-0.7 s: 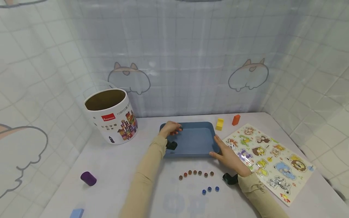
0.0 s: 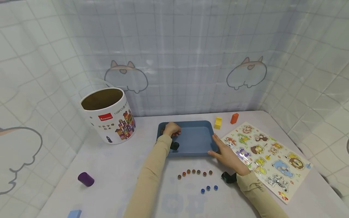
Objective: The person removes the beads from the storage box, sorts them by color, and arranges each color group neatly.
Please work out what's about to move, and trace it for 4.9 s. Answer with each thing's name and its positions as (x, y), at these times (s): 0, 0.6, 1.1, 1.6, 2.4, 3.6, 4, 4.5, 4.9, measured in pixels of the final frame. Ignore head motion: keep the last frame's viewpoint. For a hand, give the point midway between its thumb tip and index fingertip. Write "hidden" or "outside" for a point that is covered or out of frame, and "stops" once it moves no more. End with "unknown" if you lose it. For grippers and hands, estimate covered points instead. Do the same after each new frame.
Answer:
reddish-brown glass bead: (179, 131) (180, 128) (178, 162) (175, 174) hidden (174, 174) stops
blue glass bead: hidden hidden hidden hidden hidden (179, 131) (185, 132) (196, 170) (199, 191)
left hand: (175, 131) (176, 129) (174, 163) (172, 175) (176, 172) (176, 130) (181, 132) (193, 172) (197, 193)

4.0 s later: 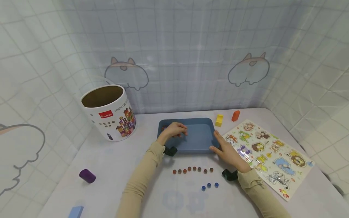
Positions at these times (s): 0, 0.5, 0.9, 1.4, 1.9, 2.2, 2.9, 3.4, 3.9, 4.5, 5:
blue glass bead: (186, 130) (197, 168) (200, 188) stops
left hand: (182, 130) (194, 170) (197, 190) (194, 169) (172, 133) (171, 130) (172, 126) (174, 123) (188, 130) (207, 136) (206, 134)

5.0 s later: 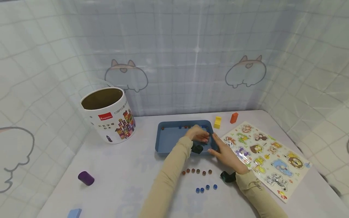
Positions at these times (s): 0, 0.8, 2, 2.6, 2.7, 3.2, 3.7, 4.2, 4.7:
blue glass bead: (208, 135) (189, 174) (190, 203) (192, 197) (192, 192) stops
brown glass bead: hidden hidden hidden hidden hidden hidden hidden (210, 136) (199, 130)
left hand: (205, 136) (185, 174) (195, 172) (189, 202) (189, 197) (194, 180) (201, 131) (207, 136) (195, 128)

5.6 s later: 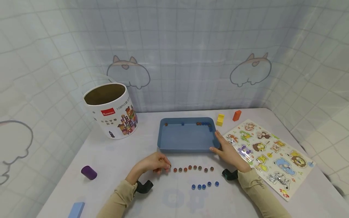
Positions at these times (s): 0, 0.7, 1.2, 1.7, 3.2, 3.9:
blue glass bead: hidden hidden hidden (212, 133) (187, 185) (185, 185)
left hand: (165, 168) (178, 140) (201, 128) (209, 131) (183, 188) (197, 133)

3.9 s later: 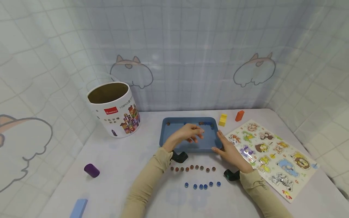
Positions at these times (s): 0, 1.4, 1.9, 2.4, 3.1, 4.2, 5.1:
blue glass bead: (195, 187) (195, 187) (195, 187) (195, 187) (195, 187) (195, 187) (200, 194)
blue glass bead: hidden (210, 128) (195, 133) (189, 175) (193, 184) stops
left hand: (200, 133) (206, 127) (190, 134) (184, 177) (186, 185) (191, 190) (197, 198)

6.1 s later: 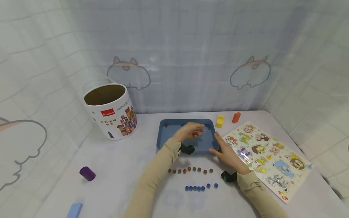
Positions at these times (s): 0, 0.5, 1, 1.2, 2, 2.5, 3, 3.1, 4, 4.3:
brown glass bead: hidden (210, 130) (203, 128) (192, 130) (165, 171) (165, 172) hidden hidden hidden hidden
left hand: (200, 127) (205, 128) (199, 127) (188, 129) (162, 172) (172, 148) (196, 126) (199, 126) (204, 128) (201, 134)

